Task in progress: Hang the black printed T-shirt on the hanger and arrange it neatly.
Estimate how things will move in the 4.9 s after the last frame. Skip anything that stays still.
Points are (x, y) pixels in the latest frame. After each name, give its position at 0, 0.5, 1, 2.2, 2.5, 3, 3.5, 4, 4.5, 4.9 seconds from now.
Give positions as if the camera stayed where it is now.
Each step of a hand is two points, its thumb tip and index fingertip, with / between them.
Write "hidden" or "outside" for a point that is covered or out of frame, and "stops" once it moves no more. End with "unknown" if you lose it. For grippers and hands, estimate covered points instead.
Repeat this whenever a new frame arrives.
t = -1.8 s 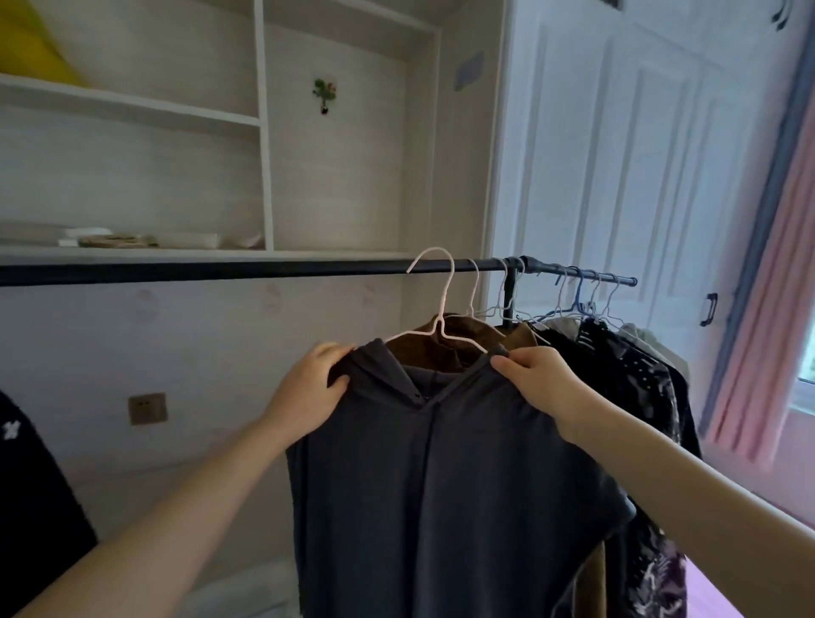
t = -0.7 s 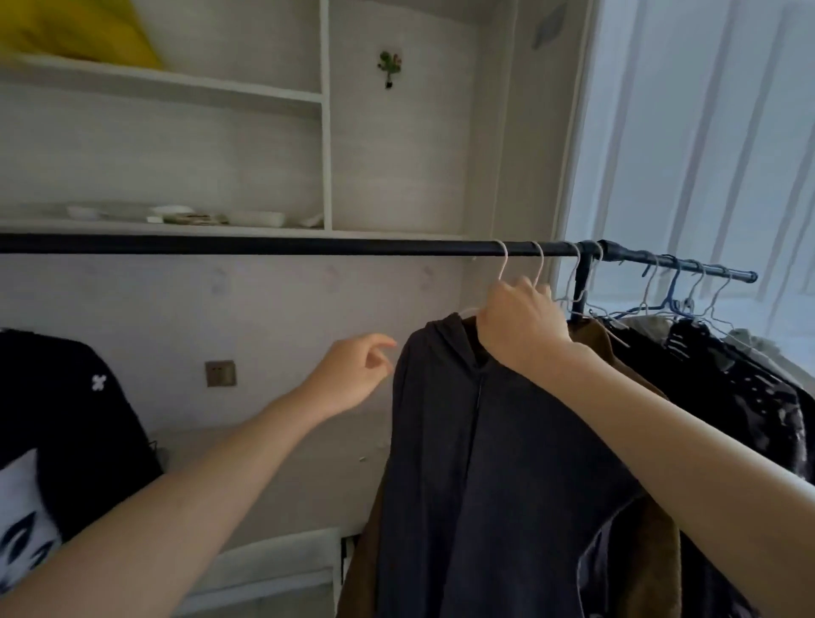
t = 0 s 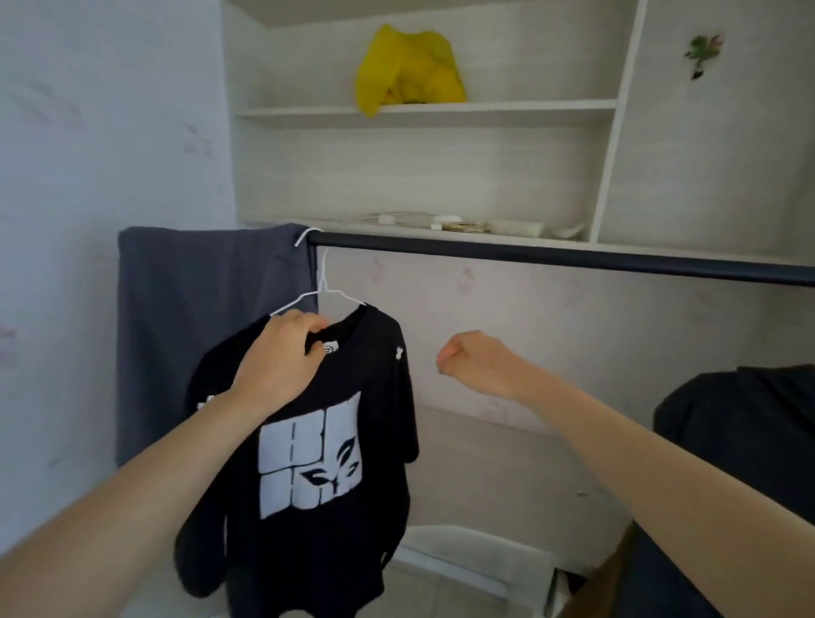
black T-shirt with white face print on white hanger: (312, 459) (270, 424) (283, 400) (336, 470) (417, 507) outside outside outside (805, 510) (797, 534)
left hand: (318, 342)/(326, 324) (269, 324)/(264, 310) (271, 318)/(259, 322) (344, 358)/(347, 354) (426, 365)/(430, 365) (725, 432)/(732, 414) outside (790, 336)/(793, 338) (795, 356)/(802, 361) (722, 373)/(735, 347)
right hand: (443, 360)/(442, 365) (333, 316)/(342, 310) (334, 288)/(341, 288) (412, 356)/(420, 360) (481, 371)/(490, 377) (805, 456)/outside outside outside outside outside

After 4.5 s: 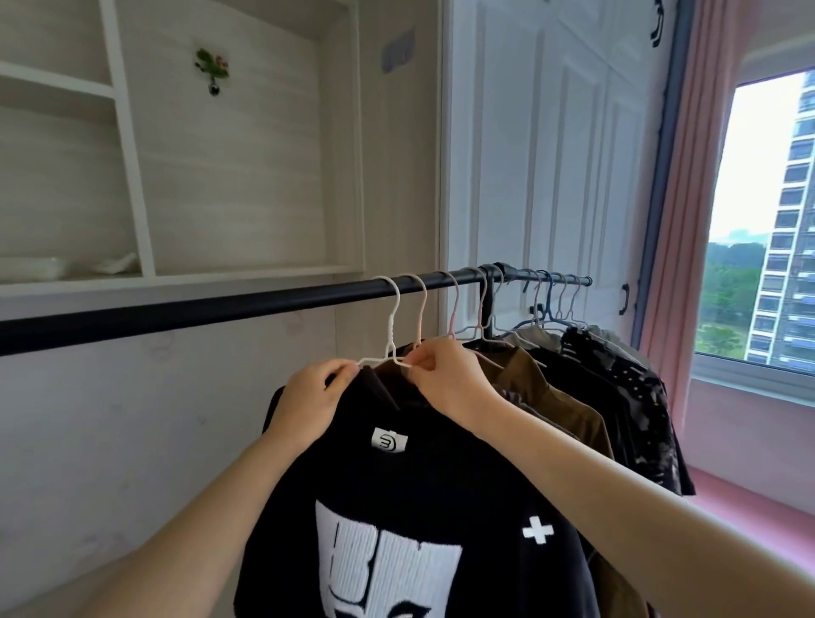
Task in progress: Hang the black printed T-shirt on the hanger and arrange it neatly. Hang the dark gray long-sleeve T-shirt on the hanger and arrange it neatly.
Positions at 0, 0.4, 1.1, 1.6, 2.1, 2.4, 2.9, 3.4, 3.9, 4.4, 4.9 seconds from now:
black T-shirt with white face print on white hanger: (401, 522) (403, 574) (377, 425) stops
left hand: (355, 365)/(361, 365) (307, 412)/(311, 375) unknown
right hand: (418, 365)/(405, 363) (415, 362)/(407, 344) outside unknown

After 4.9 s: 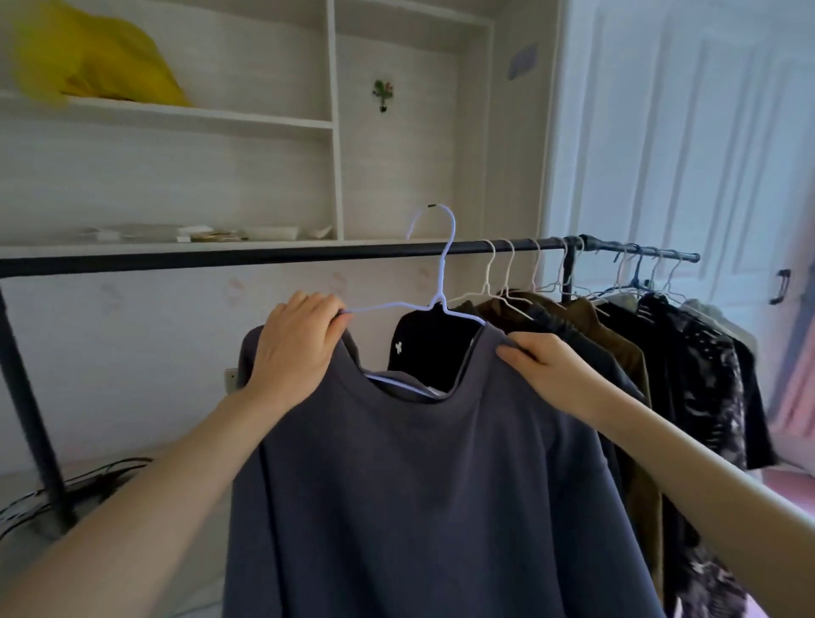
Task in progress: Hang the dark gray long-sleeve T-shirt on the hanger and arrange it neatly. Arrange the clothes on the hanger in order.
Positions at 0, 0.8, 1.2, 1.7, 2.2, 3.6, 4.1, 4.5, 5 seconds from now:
black T-shirt with white face print on white hanger: (433, 350) (433, 350) (433, 350) (433, 350) (433, 350) (598, 400) (561, 382) (443, 422) (228, 472)
dark gray crew-neck T-shirt on lavender hanger: (414, 497) (457, 436) (465, 408) (465, 408) (478, 410) (521, 458) (473, 440) (372, 476) (142, 515)
left hand: (347, 314)/(337, 325) (400, 311)/(407, 307) (419, 295)/(426, 286) (423, 307)/(428, 303) (444, 311)/(441, 298) (504, 364)/(508, 354) (447, 351)/(464, 340) (342, 362)/(356, 357) (114, 387)/(143, 375)
right hand: (497, 345)/(501, 371) (542, 332)/(536, 350) (539, 308)/(531, 326) (521, 332)/(516, 344) (540, 345)/(532, 344) (535, 351)/(521, 354) (508, 322)/(496, 319) (406, 340)/(393, 342) (241, 354)/(213, 355)

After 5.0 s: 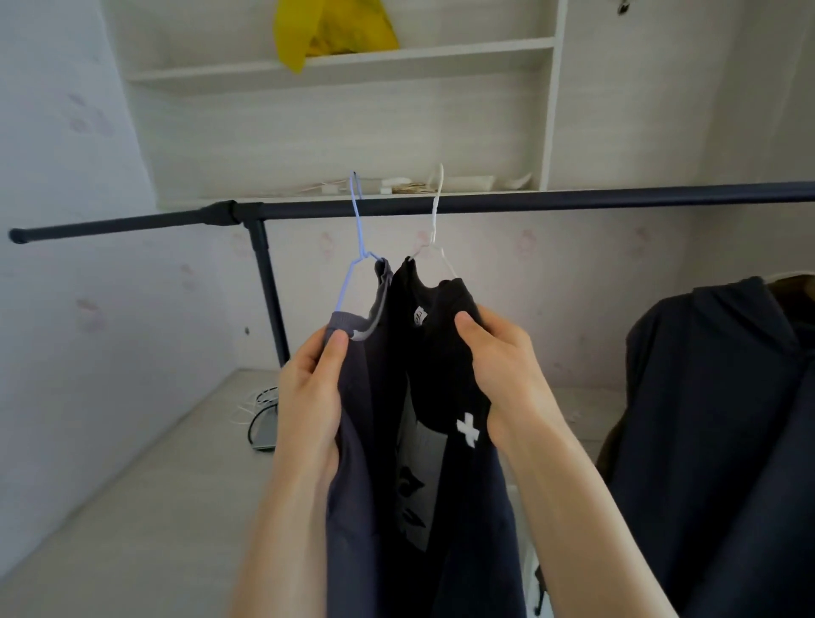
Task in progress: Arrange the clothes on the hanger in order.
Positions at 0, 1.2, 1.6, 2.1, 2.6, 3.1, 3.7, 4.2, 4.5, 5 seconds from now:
dark gray hooded short-sleeve shirt on pink hanger: (726, 446) (726, 446) (726, 446) (726, 446) (726, 446) (726, 446) outside outside (796, 449) (536, 433)
black T-shirt with white face print on white hanger: (446, 452) (400, 461) (396, 465) (298, 428) stops
dark gray crew-neck T-shirt on lavender hanger: (360, 465) (253, 475) (248, 482) (186, 442) stops
brown jacket on pink hanger: outside outside outside outside outside outside outside outside outside (636, 425)
left hand: (343, 332)/(369, 325) (248, 361)/(261, 348) (240, 364)/(245, 345) (299, 350)/(285, 306) (683, 389)/(675, 360) outside outside outside (781, 377)/(766, 306) (534, 369)/(528, 303)
right hand: (459, 316)/(431, 313) (352, 344)/(323, 350) (351, 350)/(333, 335) (432, 360)/(431, 340) outside outside outside outside outside (653, 365)/(612, 312)

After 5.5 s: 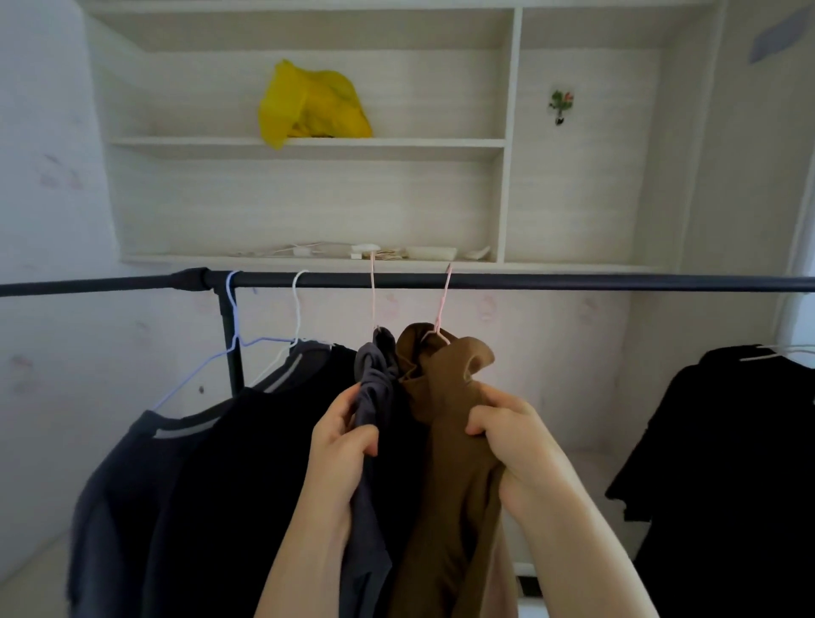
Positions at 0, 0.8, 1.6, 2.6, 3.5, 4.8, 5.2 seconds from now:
dark gray hooded short-sleeve shirt on pink hanger: (369, 491) (374, 515) (379, 529) hidden hidden (344, 490) (344, 490)
brown jacket on pink hanger: (452, 478) (476, 493) (471, 538) (399, 488) stops
black top on pale pink hanger: (739, 484) (739, 484) (739, 484) (739, 484) outside (552, 517) (536, 512)
black T-shirt with white lettering on white hanger: outside outside outside outside outside (575, 512) (561, 509)
left hand: (371, 452)/(381, 387) (366, 478)/(383, 406) (383, 453)/(372, 400) outside outside (555, 464)/(555, 395) (544, 471)/(539, 401)
right hand: (471, 439)/(439, 402) (487, 463)/(452, 415) (491, 473)/(485, 450) outside outside (642, 464)/(617, 410) (627, 471)/(604, 417)

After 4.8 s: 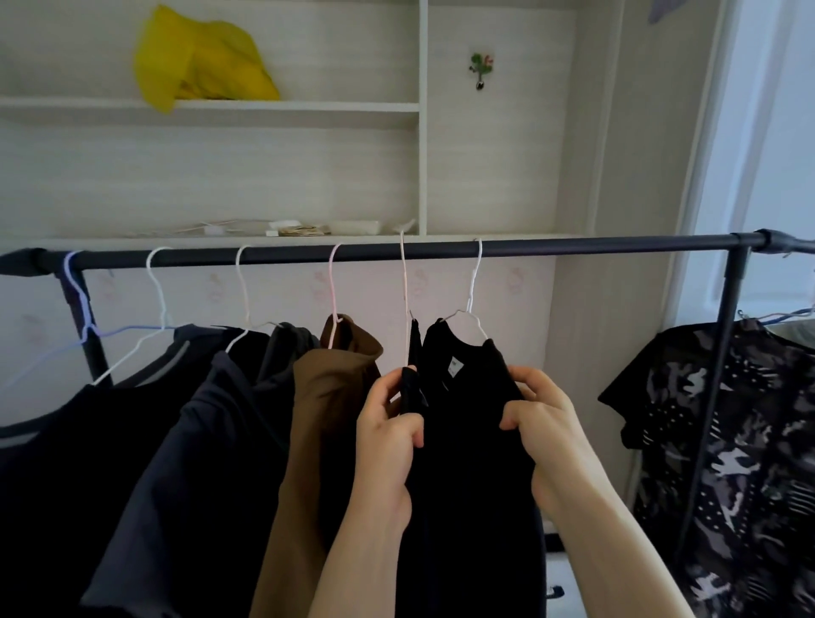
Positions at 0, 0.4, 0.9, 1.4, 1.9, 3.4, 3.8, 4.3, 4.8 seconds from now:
black top on pale pink hanger: (414, 491) (404, 488) (409, 495) (409, 505) (360, 498) stops
black T-shirt with white lettering on white hanger: (478, 478) (468, 476) (476, 486) (476, 498) (402, 464) stops
camouflage shirt on pink hanger: (726, 459) (726, 459) (726, 459) (726, 459) (726, 459) outside outside outside outside
left hand: (421, 437)/(420, 367) (411, 445)/(406, 374) (420, 451)/(416, 379) (428, 434)/(416, 374) (605, 382)/(601, 329) outside outside outside outside
right hand: (501, 429)/(481, 377) (487, 438)/(467, 385) (502, 436)/(486, 384) (510, 425)/(503, 388) (712, 370)/(686, 369) outside outside outside outside

